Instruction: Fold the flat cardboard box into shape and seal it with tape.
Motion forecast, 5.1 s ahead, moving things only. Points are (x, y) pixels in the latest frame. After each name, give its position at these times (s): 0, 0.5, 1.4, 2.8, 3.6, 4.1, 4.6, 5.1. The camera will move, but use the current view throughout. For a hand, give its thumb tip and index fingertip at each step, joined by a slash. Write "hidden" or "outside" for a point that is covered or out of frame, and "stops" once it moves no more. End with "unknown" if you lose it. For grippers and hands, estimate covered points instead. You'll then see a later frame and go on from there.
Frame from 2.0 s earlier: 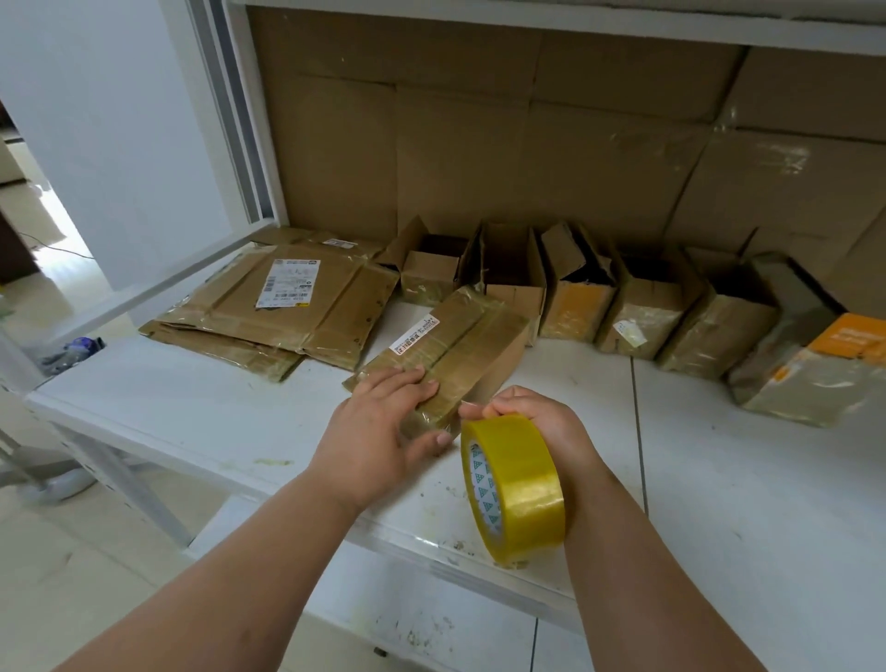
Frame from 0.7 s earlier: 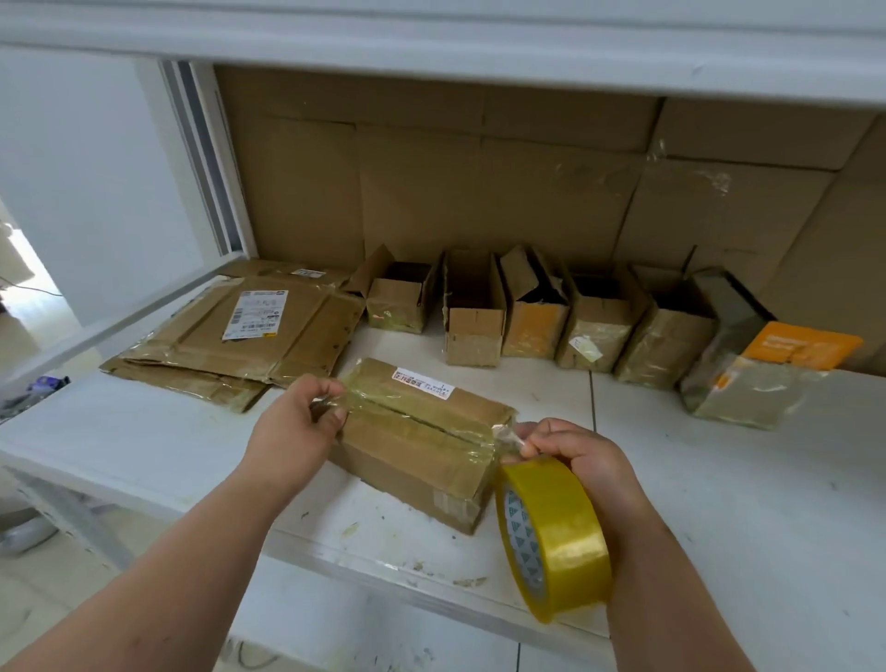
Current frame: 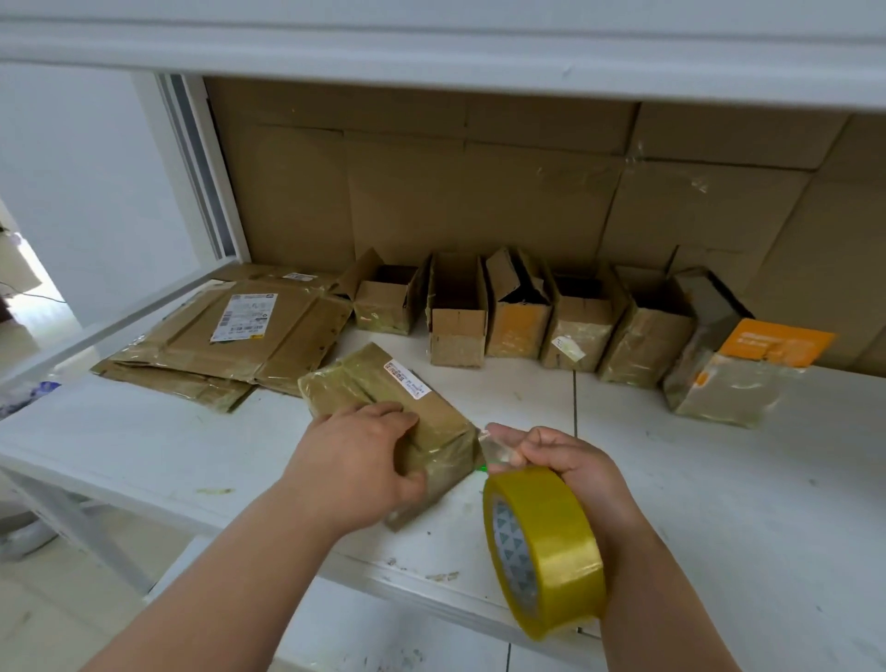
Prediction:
small taped cardboard box: (395, 423) (399, 420) (387, 402) stops
yellow tape roll: (543, 550) (540, 555) (454, 541) (493, 501) (524, 428) (513, 423) (497, 442) (493, 439)
left hand: (431, 469)/(423, 404) (416, 474)/(411, 404) (443, 437)/(433, 447) (351, 417)/(348, 450) (289, 425)/(291, 432) (292, 437)/(297, 451) (318, 453)/(322, 482) (304, 470)/(326, 458)
right hand: (513, 457)/(517, 467) (510, 462)/(512, 468) (433, 448)/(432, 460) (540, 518)/(511, 491) (533, 383)/(514, 371) (505, 368)/(497, 367) (471, 382)/(477, 394) (467, 381)/(472, 393)

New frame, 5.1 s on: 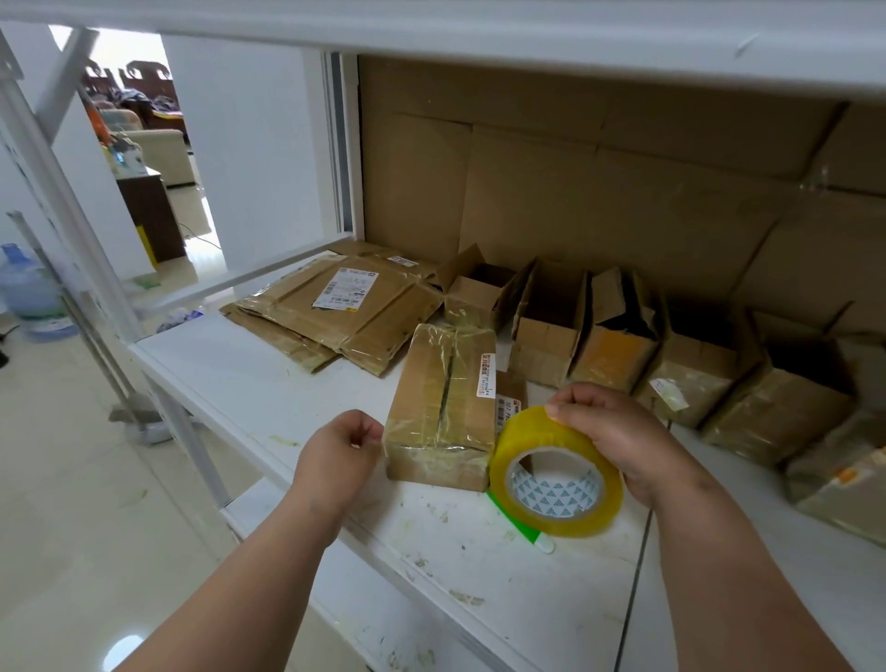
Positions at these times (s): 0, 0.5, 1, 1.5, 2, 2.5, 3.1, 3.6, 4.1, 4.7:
small taped cardboard box: (443, 409) (457, 395) (462, 390) (463, 391) (450, 395) (454, 376) (444, 379) (443, 374) (432, 383) (437, 385)
yellow tape roll: (555, 472) (550, 476) (547, 474) (538, 484) (543, 479) (453, 491) (444, 494) (442, 495) (416, 495) (420, 500)
left hand: (362, 446)/(383, 441) (478, 477)/(450, 381) (491, 471)/(491, 401) (463, 489)/(468, 404) (446, 448)/(451, 412) (376, 418)/(401, 389) (406, 411)/(428, 441) (427, 444)/(427, 425) (391, 442)/(398, 442) (391, 428)/(401, 448)
right hand: (540, 403)/(543, 417) (541, 405)/(544, 423) (535, 401)/(541, 417) (546, 439)/(536, 428) (565, 424)/(558, 440) (463, 470)/(454, 465) (471, 480)/(454, 472) (443, 405)/(434, 370) (416, 405)/(419, 376) (418, 404)/(421, 375)

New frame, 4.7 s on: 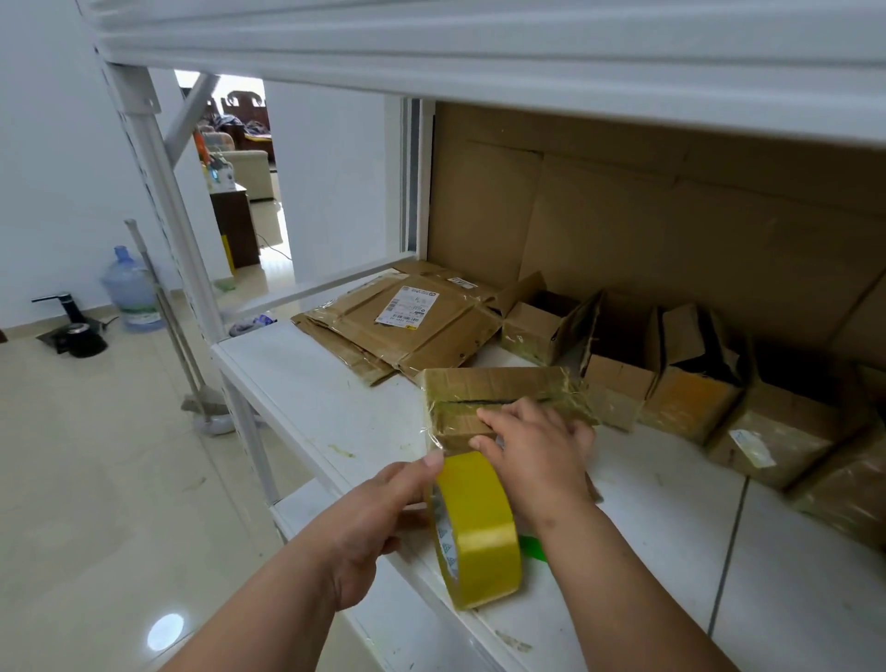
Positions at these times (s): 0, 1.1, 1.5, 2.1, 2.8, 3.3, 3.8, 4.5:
small taped cardboard box: (498, 413) (518, 409) (518, 409) (518, 409) (518, 409) (518, 409) (518, 409) (511, 412)
yellow tape roll: (473, 529) (479, 537) (479, 540) (480, 542) (481, 541) (479, 543) (477, 547) (479, 555)
green utility knife: (533, 549) (567, 501) (513, 449) (479, 447) (469, 450) (525, 472) hidden hidden
left hand: (452, 452)/(455, 472) (466, 451)/(465, 466) (464, 457)/(460, 469) (470, 457)/(458, 472) (464, 460)/(455, 476) (457, 464)/(459, 476) (465, 469)/(465, 479) (470, 433)/(472, 418)
right hand: (474, 428)/(478, 399) (549, 509)/(563, 512) (526, 451)/(505, 452) (484, 443)/(481, 453) (473, 439)/(476, 456) (538, 468)/(539, 471) (468, 447)/(461, 474) (467, 470)/(482, 473)

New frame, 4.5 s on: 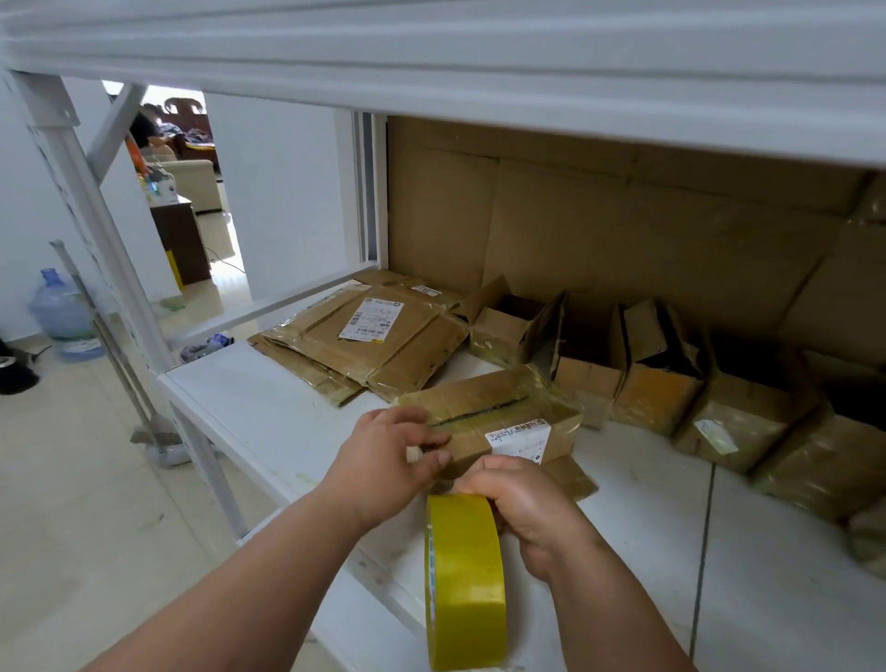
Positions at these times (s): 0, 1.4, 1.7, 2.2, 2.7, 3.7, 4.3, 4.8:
small taped cardboard box: (487, 427) (473, 423) (476, 420) (468, 420) (468, 420) (468, 420) (468, 420) (466, 427)
yellow tape roll: (465, 582) (487, 577) (489, 580) (470, 583) (508, 584) (558, 587) (728, 668) (677, 649)
left hand: (447, 451)/(448, 434) (456, 487)/(463, 454) (452, 462)/(470, 423) (494, 507)/(489, 507) (526, 517)/(517, 503) (534, 511)/(554, 527) (407, 453)/(418, 436) (377, 423)/(405, 403)
right hand: (447, 492)/(463, 493) (487, 498)/(494, 495) (493, 500)/(496, 500) (504, 496)/(497, 507) (554, 499)/(542, 509) (560, 574)/(579, 536) (592, 571)/(596, 560) (449, 462)/(478, 418)

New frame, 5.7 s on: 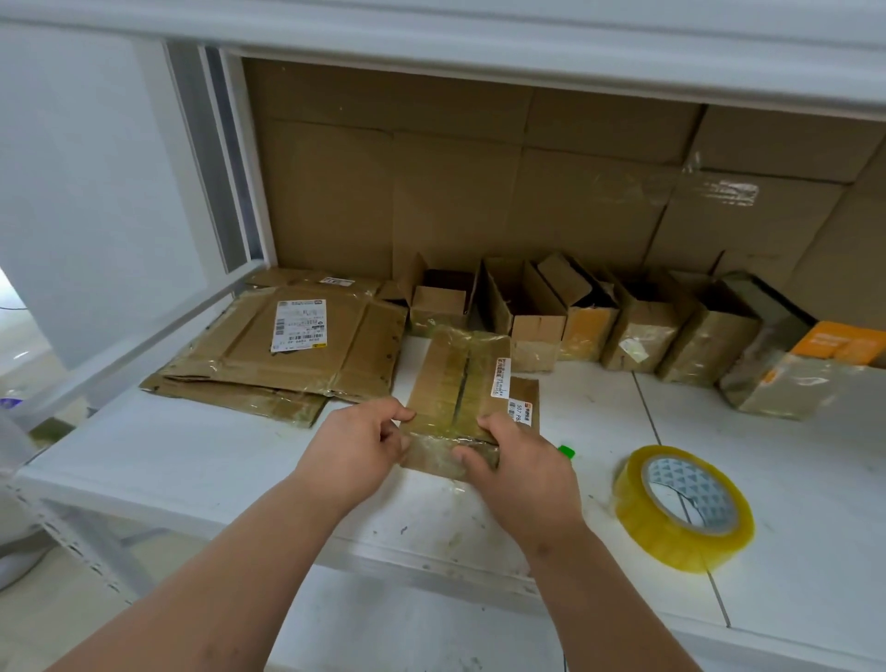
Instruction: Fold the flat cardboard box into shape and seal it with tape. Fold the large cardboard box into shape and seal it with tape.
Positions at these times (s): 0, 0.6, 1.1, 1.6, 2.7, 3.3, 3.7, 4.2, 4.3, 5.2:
small taped cardboard box: (457, 399) (461, 399) (460, 401) (461, 356) outside outside outside outside outside (882, 394)
left hand: (399, 432)/(413, 412) (432, 442)/(409, 424) (424, 410)/(402, 396) (426, 403)/(414, 377) outside outside outside outside outside (848, 439)/(820, 370)
right hand: (452, 443)/(476, 424) (438, 438)/(480, 427) (472, 427)/(502, 390) (502, 411)/(488, 373) outside outside outside outside outside (856, 457)/(859, 401)

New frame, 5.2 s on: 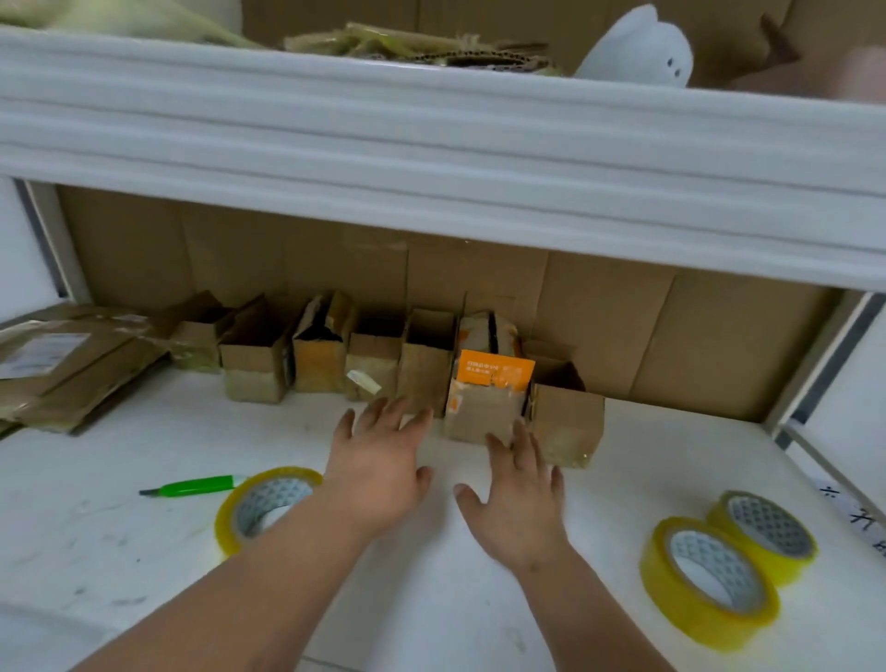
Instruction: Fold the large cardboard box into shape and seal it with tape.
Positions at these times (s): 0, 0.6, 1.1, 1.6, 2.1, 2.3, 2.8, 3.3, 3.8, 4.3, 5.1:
large printed cardboard box: (62, 367) (62, 367) (62, 367) (62, 367) outside outside outside outside (34, 427) (86, 424) (82, 421)
left hand: (435, 457)/(430, 393) outside outside outside outside outside outside outside outside outside outside
right hand: (456, 477)/(489, 424) (16, 500)/(75, 436) outside/(39, 385) (16, 399)/(46, 371) outside outside outside outside (49, 461)/(167, 409) (47, 416)/(166, 365) outside/(131, 303)

